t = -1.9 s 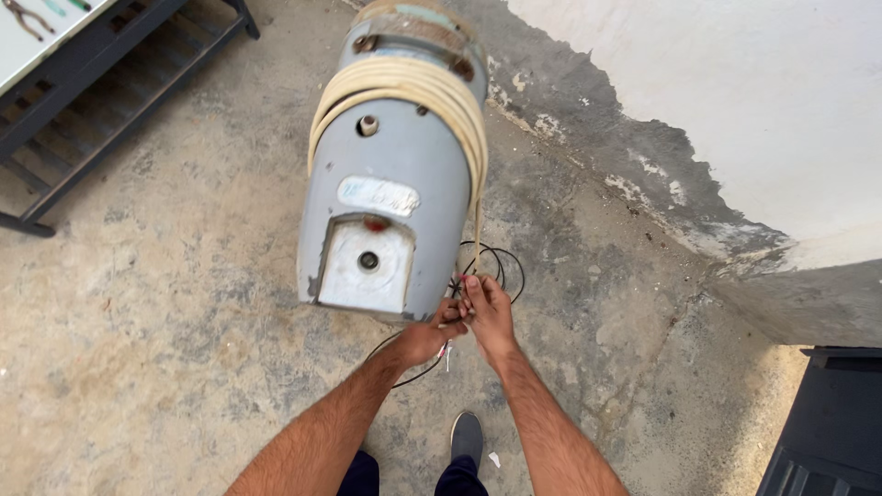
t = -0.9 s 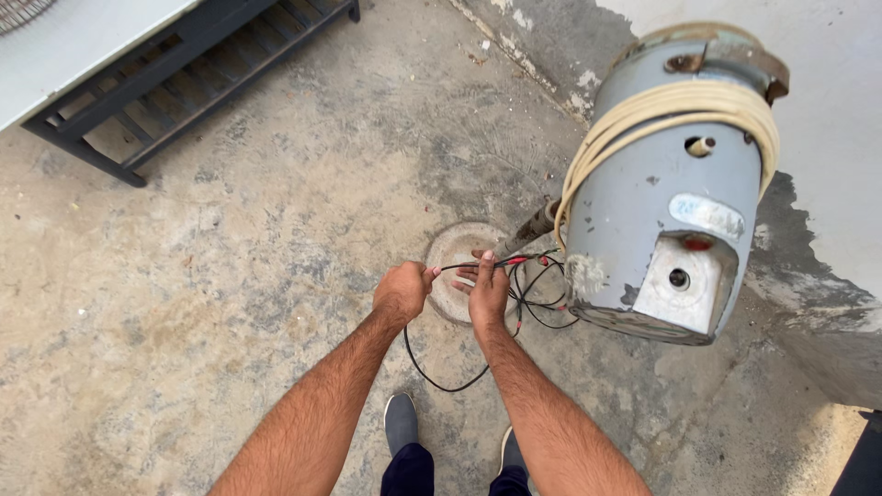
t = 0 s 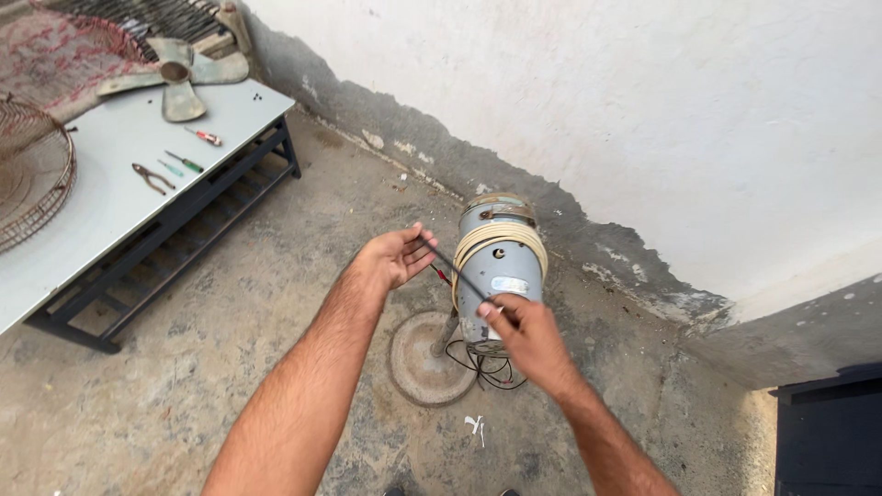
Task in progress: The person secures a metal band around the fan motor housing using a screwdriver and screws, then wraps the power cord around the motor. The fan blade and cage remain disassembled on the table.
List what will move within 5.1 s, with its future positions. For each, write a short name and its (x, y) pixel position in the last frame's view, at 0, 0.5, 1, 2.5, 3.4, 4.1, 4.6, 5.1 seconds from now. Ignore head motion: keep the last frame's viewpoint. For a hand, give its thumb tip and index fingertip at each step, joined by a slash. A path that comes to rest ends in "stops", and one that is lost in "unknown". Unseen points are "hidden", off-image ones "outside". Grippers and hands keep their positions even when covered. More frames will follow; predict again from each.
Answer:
black and cream power cord: (455, 270) (562, 228) (543, 232) (441, 259) (468, 251) (529, 226) (505, 223) (519, 239)
left hand: (417, 227)/(422, 233) (506, 203)/(512, 207) (573, 304)/(553, 274) (392, 253)/(378, 269) (449, 194)/(446, 236) (466, 204)/(461, 227) (437, 240)/(445, 254) (468, 355)/(463, 343)
right hand: (485, 313)/(481, 314) (606, 255)/(602, 264) (575, 252)/(576, 272) (537, 278)/(530, 280) (468, 303)/(463, 299) (549, 240)/(537, 243) (544, 249)/(543, 251) (530, 292)/(523, 296)

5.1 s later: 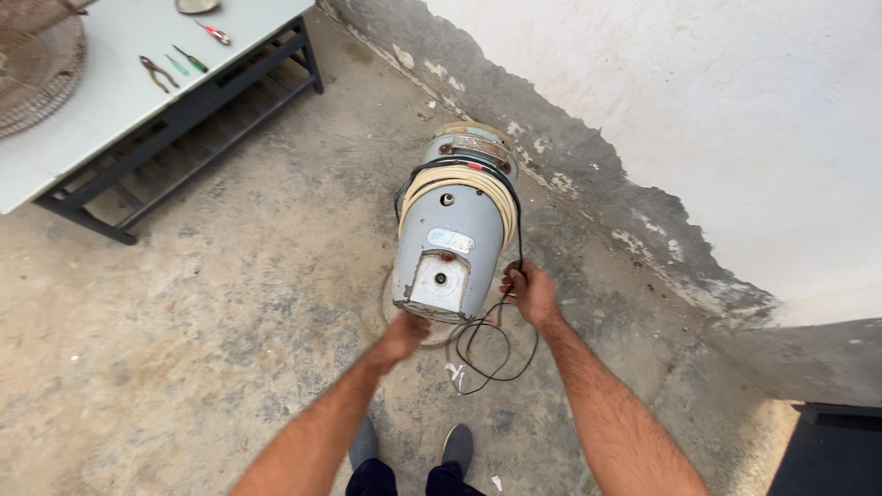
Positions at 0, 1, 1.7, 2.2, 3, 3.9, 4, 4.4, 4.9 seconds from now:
black and cream power cord: (513, 207) (527, 219) (423, 216) (421, 210) (513, 196) (516, 210) (517, 208) (520, 196) (438, 219)
left hand: (431, 327)/(431, 312) (431, 366)/(429, 380) (371, 223)/(348, 229) (373, 142)/(373, 162) (475, 187)/(479, 205) (505, 356)/(503, 365) (483, 380)/(481, 389) (375, 308)/(365, 324) (361, 206)/(350, 221)
right hand: (514, 270)/(506, 273) (530, 263)/(520, 264) (510, 277)/(502, 275) (516, 286)/(510, 287) (552, 223)/(544, 230) (534, 242)/(528, 244) (540, 240)/(537, 242) (533, 245)/(531, 249) (530, 263)/(527, 261)

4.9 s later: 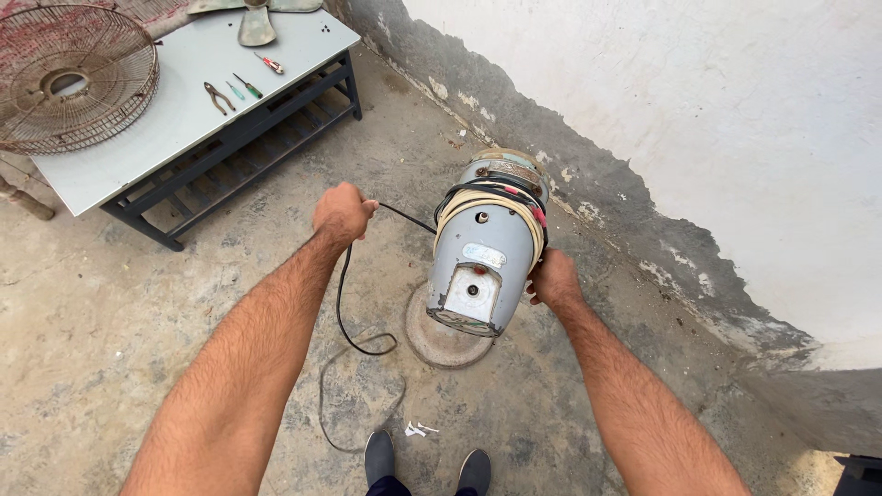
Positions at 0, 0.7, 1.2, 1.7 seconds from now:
black and cream power cord: (448, 220) (466, 209) (507, 207) (509, 208)
left hand: (377, 203)/(367, 217) (470, 154)/(481, 184) (474, 165)/(466, 186) (401, 201)/(407, 214)
right hand: (534, 267)/(532, 266) (507, 234)/(494, 243) (531, 237)/(527, 246) (548, 260)/(553, 265)

